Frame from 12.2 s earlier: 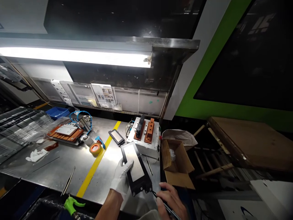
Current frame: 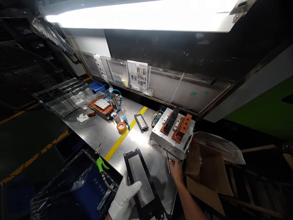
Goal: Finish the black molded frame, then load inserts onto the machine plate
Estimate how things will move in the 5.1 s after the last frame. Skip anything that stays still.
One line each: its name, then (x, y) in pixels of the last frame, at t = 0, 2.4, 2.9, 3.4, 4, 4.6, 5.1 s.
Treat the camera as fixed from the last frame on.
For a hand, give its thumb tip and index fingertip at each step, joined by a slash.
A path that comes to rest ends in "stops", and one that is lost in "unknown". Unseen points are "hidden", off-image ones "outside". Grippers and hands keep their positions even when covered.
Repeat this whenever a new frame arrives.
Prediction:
black molded frame: (142, 185) hidden hidden hidden (150, 176) (155, 181) (155, 183)
thin metal scraper: (168, 163) outside outside outside outside outside outside
right hand: (171, 160)/(172, 160) outside/(204, 209) outside outside/(196, 213) outside/(180, 219) outside outside

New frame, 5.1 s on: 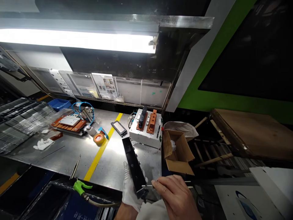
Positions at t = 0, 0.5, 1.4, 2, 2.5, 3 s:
black molded frame: (134, 167) (129, 166) (136, 169) (141, 172) (145, 172) (146, 171)
thin metal scraper: (149, 186) (151, 173) (149, 170) (152, 167) (162, 160) (157, 167)
left hand: (130, 163)/(137, 170) (132, 165)/(132, 165) unknown
right hand: (164, 188)/(152, 182) (165, 178)/(155, 172) (163, 172)/(151, 169) (162, 172)/(154, 164) (166, 155)/(169, 147) (169, 170)/(158, 166)

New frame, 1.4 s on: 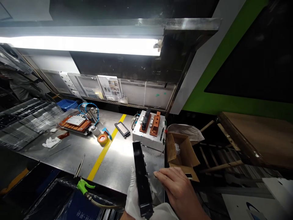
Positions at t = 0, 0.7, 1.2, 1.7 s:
black molded frame: (138, 172) (143, 175) (147, 176) (148, 175)
thin metal scraper: (152, 175) (155, 172) (166, 164) (159, 172)
right hand: (166, 177)/(154, 174) (165, 177)/(157, 169) (169, 160)/(173, 151) (173, 176)/(161, 170)

